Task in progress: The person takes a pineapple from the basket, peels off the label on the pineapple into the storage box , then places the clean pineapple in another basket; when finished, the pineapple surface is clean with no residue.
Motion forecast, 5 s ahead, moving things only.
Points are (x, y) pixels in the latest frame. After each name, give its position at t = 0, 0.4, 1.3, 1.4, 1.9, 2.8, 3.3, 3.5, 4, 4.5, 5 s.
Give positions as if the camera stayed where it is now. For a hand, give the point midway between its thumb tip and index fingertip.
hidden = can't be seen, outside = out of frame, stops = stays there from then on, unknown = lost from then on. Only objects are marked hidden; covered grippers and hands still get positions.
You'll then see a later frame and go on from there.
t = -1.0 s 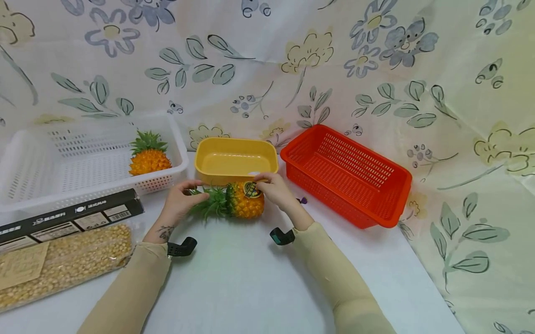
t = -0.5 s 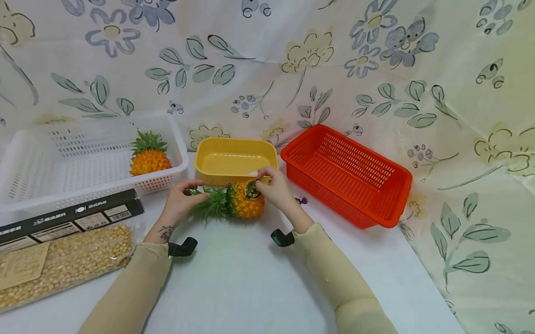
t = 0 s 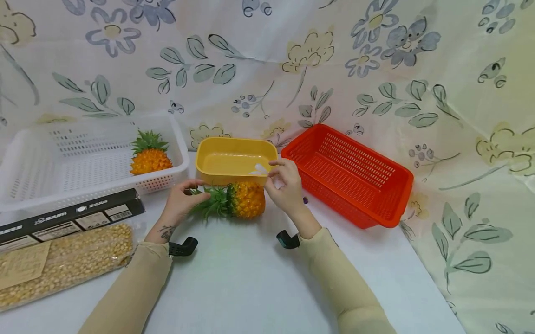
pineapple with green crown: (238, 200) (239, 200) (239, 201) (239, 201) (238, 201) (239, 200) (241, 200) (241, 200) (234, 199) (231, 211) (221, 230)
small oval sticker label: (261, 169) (260, 145) (239, 172) stops
left hand: (204, 189) (204, 189) (205, 189) (205, 189) (204, 189) (205, 189) (212, 183) (228, 180) (259, 197) (252, 217) (231, 239)
right hand: (268, 177) (264, 151) (253, 154) (253, 152) (280, 154) (321, 186) stops

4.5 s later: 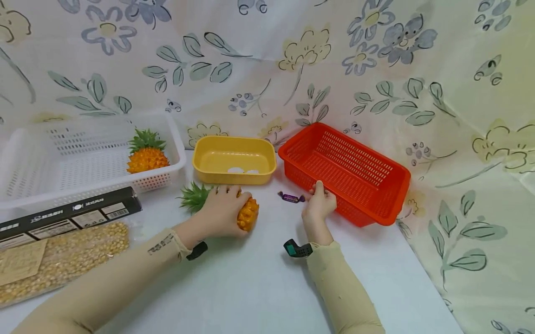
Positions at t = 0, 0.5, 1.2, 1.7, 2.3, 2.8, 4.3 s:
pineapple with green crown: (227, 209) (217, 227) (215, 223) (216, 223) (215, 224) (208, 214) (83, 156)
left hand: (249, 215) (226, 237) (212, 221) (218, 222) (214, 226) (201, 218) (73, 140)

